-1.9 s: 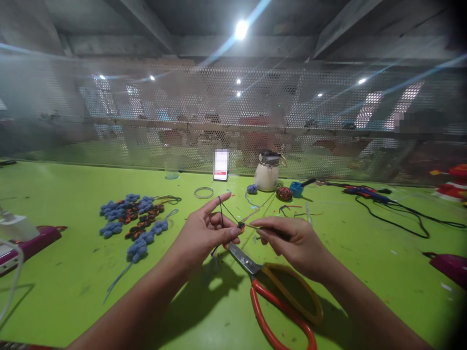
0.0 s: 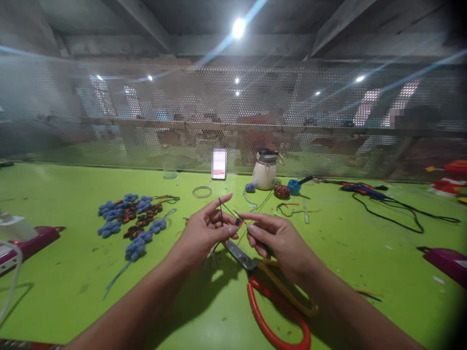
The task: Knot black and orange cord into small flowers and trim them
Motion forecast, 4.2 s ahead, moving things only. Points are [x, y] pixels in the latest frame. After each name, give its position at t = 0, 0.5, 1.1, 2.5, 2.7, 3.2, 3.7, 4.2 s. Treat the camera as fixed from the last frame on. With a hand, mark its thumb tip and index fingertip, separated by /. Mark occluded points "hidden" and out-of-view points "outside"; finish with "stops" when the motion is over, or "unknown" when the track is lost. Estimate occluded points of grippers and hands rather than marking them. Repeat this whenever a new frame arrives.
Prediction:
small black and orange cord flower in progress: [239, 223] [238, 220] [239, 219] [241, 227] [241, 229] [241, 221] [239, 225] [240, 235]
black-handled crochet hook: [257, 236] [256, 236] [258, 235] [261, 241] [261, 243] [258, 236] [258, 232] [267, 237]
left hand: [241, 228]/[231, 196] [240, 224]/[229, 198] [237, 221]/[229, 194] [243, 232]/[236, 201] [239, 235]/[242, 204] [241, 225]/[235, 206] [239, 229]/[236, 211] [242, 235]/[241, 217]
right hand: [246, 228]/[238, 216] [247, 227]/[240, 217] [248, 227]/[240, 216] [247, 231]/[237, 220] [247, 233]/[238, 223] [247, 224]/[241, 210] [252, 232]/[241, 221] [265, 239]/[245, 236]

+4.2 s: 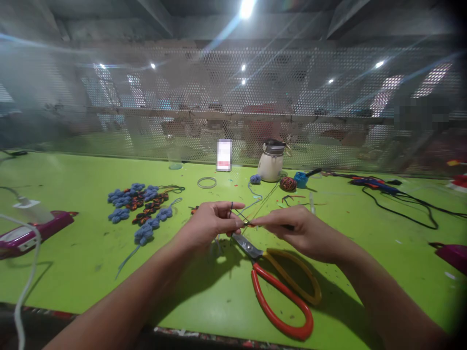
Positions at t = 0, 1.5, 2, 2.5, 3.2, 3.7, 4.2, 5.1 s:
small black and orange cord flower in progress: [245, 224] [241, 215] [238, 212] [236, 213] [244, 207] [242, 212] [241, 213] [235, 220]
black-handled crochet hook: [273, 227] [259, 230] [262, 223] [263, 225] [262, 221] [264, 230] [261, 228] [257, 228]
left hand: [247, 224]/[246, 207] [239, 216]/[241, 193] [241, 214]/[237, 196] [236, 210]/[236, 195] [242, 217]/[242, 205] [240, 216]/[235, 187] [240, 221]/[242, 210] [237, 230]/[244, 215]
right hand: [270, 229]/[250, 225] [248, 222]/[240, 214] [256, 222]/[242, 212] [263, 224]/[241, 213] [255, 217]/[246, 204] [249, 220]/[243, 210] [247, 219]/[242, 210] [248, 226]/[236, 217]

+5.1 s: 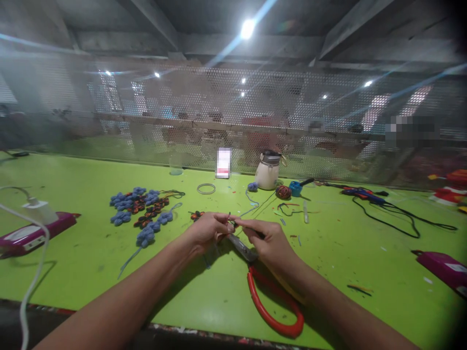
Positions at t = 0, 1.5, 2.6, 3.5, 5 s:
small black and orange cord flower in progress: [233, 224] [238, 220] [239, 226] [242, 217] [238, 215]
black-handled crochet hook: [253, 231] [258, 235] [257, 240] [254, 231] [268, 221]
left hand: [235, 234]/[241, 220] [241, 224]/[237, 197] [240, 230]/[245, 208] [243, 221]/[237, 198] [238, 216]/[235, 196]
right hand: [245, 230]/[234, 221] [246, 229]/[238, 219] [241, 228]/[240, 229] [246, 220]/[243, 216] [261, 223]/[251, 218]

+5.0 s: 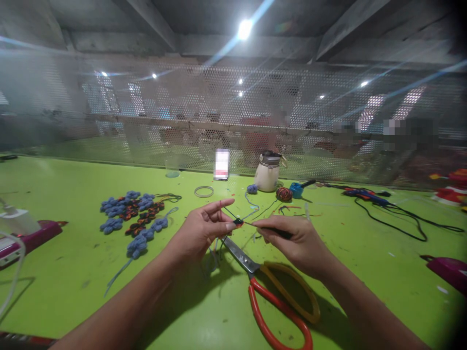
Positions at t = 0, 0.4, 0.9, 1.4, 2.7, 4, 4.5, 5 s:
black-handled crochet hook: [271, 229] [264, 239] stops
left hand: [238, 225]/[235, 201] [240, 228]/[241, 207] [244, 229]/[242, 207] [245, 231]/[243, 210] [234, 223]/[240, 204] [243, 234]/[235, 203] stops
right hand: [263, 232]/[252, 226] [254, 232]/[247, 228] [250, 230]/[243, 212] [250, 231]/[242, 215] [252, 229]/[244, 216] [253, 233]/[243, 218] [252, 234]/[242, 218] [251, 228]/[242, 219]

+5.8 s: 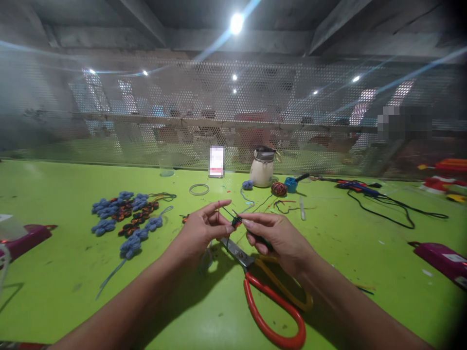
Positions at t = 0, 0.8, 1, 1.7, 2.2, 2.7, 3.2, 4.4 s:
left hand: [237, 229]/[232, 202] [235, 229]/[232, 200] [231, 232]/[242, 205] [234, 224]/[231, 205] [230, 225]/[230, 205] [231, 227]/[233, 209] [228, 226]/[234, 208] [229, 219]/[226, 194]
right hand: [244, 222]/[236, 215] [241, 229]/[234, 217] [241, 230]/[233, 220] [241, 222]/[236, 209] [243, 226]/[234, 214] [255, 235]/[235, 230] [258, 237]/[234, 228] [237, 227]/[232, 218]

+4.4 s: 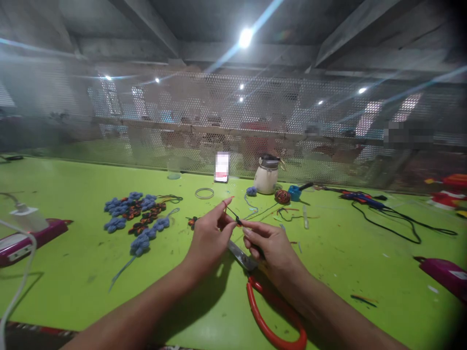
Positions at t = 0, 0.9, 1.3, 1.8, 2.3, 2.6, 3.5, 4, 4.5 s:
black-handled crochet hook: [254, 243] [260, 236] [260, 233] [259, 235] [259, 239] [257, 240] [257, 240] [252, 240] [257, 239]
left hand: [235, 222]/[233, 198] [233, 219]/[232, 200] [233, 221]/[234, 205] [237, 232]/[242, 219] [239, 230]/[241, 217] [237, 220]/[240, 214] [241, 230]/[240, 212] [236, 227]/[237, 211] [240, 223]/[239, 207]
right hand: [243, 230]/[238, 222] [257, 233]/[239, 223] [254, 233]/[237, 223] [249, 229]/[242, 218] [248, 229]/[241, 219] [244, 231]/[237, 223] [246, 230]/[239, 222] [242, 237]/[234, 229] [246, 228]/[242, 219]

